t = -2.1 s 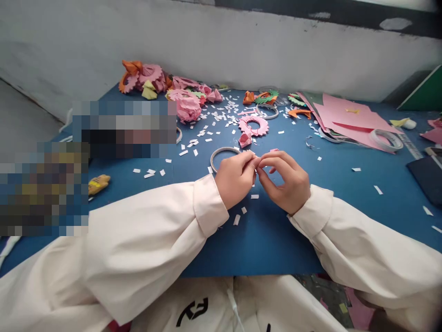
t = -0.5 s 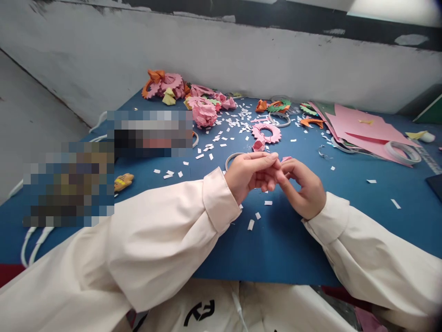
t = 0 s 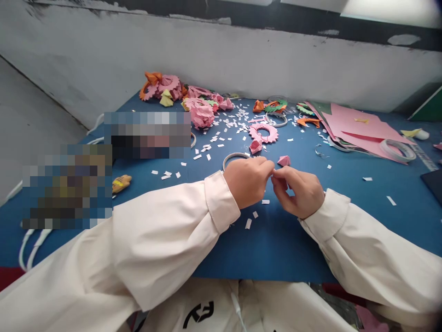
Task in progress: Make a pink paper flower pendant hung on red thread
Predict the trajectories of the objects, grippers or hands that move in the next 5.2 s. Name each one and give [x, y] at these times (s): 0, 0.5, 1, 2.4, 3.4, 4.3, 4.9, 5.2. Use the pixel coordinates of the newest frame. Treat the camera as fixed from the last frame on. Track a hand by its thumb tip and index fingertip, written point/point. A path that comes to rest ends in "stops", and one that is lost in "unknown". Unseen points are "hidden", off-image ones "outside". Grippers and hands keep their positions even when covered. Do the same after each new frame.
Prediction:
thin red thread: [273, 172] [278, 167] [275, 166] [288, 169] [278, 166] [277, 166] stops
left hand: [270, 174]/[271, 179] [281, 169]/[276, 181] [279, 166]/[271, 180] [288, 167]/[286, 183] [285, 164]/[276, 180] [281, 166]/[276, 180] [278, 158]/[269, 174] [280, 162]/[271, 176]
right hand: [276, 181]/[274, 183] [282, 172]/[280, 172] [283, 175]/[274, 172] [290, 173]/[290, 176] [279, 174]/[275, 172] [279, 174]/[275, 170] [285, 176]/[282, 189] [279, 173]/[277, 166]

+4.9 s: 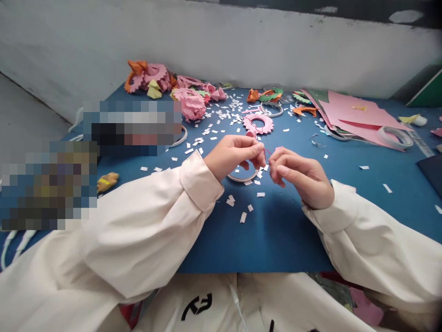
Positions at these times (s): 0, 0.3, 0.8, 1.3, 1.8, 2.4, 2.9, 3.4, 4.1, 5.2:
thin red thread: [267, 157] [268, 154] [275, 154] [272, 160] [276, 163] [278, 156] [276, 157] [266, 146] [263, 151] [249, 172]
left hand: [271, 147]/[262, 165] [274, 151]/[264, 167] [278, 156]/[270, 172] [284, 159]/[271, 173] [284, 159]/[275, 174] [280, 155]/[283, 166] [258, 148]/[270, 160] [248, 127]/[256, 139] [236, 139]/[233, 146] unknown
right hand: [279, 166]/[276, 180] [273, 163]/[270, 156] [280, 160]/[281, 159] [280, 166]/[269, 164] [279, 170]/[275, 170] [284, 155]/[279, 166] [282, 158]/[285, 172] [281, 158]/[284, 171] [280, 158]/[282, 168] [266, 166]/[268, 174]

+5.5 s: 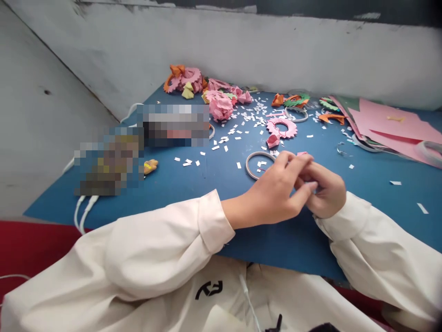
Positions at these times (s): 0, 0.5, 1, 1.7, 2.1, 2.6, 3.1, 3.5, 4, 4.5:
thin red thread: [276, 173] [282, 174] [289, 175] [296, 170] [293, 166] [291, 166] [292, 167] [290, 167] stops
left hand: [313, 187]/[312, 164] [292, 149]/[300, 169] [290, 172]/[281, 187] [298, 169]/[287, 188] [294, 166]/[279, 183] [291, 162]/[287, 181] [291, 162]/[286, 181] [293, 167]/[285, 182] [294, 166]/[285, 184] [294, 168]/[286, 187]
right hand: [293, 179]/[290, 180] [296, 169]/[296, 175] [291, 180]/[290, 180] [298, 173]/[294, 173] [300, 169]/[295, 162] [301, 178]/[292, 158] [301, 169]/[291, 172] [293, 176]/[290, 168] [294, 175]/[291, 177] [291, 174]/[293, 180]

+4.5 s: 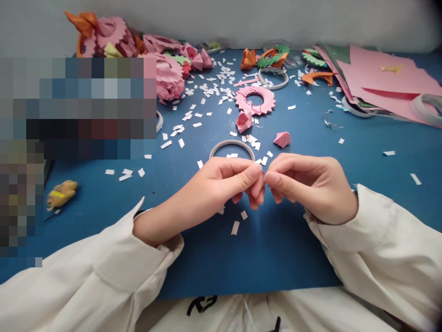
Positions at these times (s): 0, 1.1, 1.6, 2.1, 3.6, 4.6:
thin red thread: [263, 175] [254, 181] [251, 179] [263, 182] [255, 179] [263, 185]
left hand: [268, 171]/[258, 202] [261, 163]/[254, 184] [248, 144]/[241, 168] [269, 170]/[256, 200] [245, 153]/[236, 180] [248, 189]/[261, 186]
right hand: [264, 181]/[267, 192] [264, 182]/[266, 196] [259, 195]/[260, 208] [260, 189]/[263, 191] [260, 194]/[266, 199] [263, 191]/[269, 197]

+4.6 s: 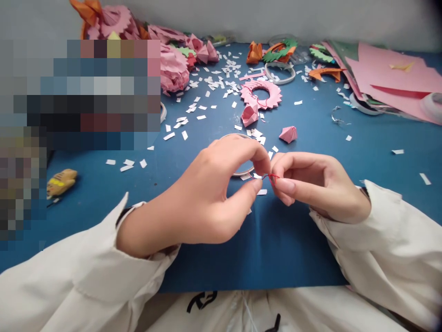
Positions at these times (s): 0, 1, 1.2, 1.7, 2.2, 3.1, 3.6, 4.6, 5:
left hand: [256, 181]/[270, 177] [275, 167]/[267, 183] [276, 167]/[267, 182] [275, 166]/[265, 183] [271, 172]/[265, 185] [270, 173]/[267, 181] [269, 174]/[268, 187] [266, 179]/[270, 188] [264, 179]/[267, 192]
right hand: [273, 182]/[279, 188] [280, 180]/[271, 174] [282, 176]/[274, 174] [274, 182]/[270, 167] [272, 180]/[273, 183] [274, 183]/[279, 187] [280, 174]/[276, 168] [282, 176]/[278, 178] [281, 178]/[278, 176]

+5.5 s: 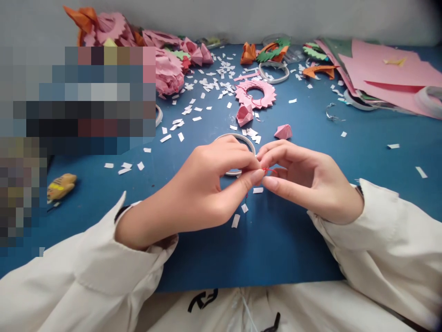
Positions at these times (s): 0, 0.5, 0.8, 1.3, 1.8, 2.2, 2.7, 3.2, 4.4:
thin red thread: [267, 171] [267, 175] [266, 177] [266, 180] [265, 181] [265, 176] [266, 167] [265, 168] [267, 176]
left hand: [259, 174]/[254, 192] [259, 175]/[253, 193] [257, 174]/[254, 188] [260, 181]/[264, 187] [259, 180]/[261, 189] [260, 178]/[259, 188] [261, 173]/[259, 181] stops
right hand: [263, 178]/[263, 172] [264, 180]/[267, 180] [266, 182]/[271, 184] [265, 183]/[269, 184] [266, 184]/[269, 186] [268, 175]/[270, 178] [268, 178]/[265, 176] [272, 172]/[272, 172] [264, 182]/[272, 183]

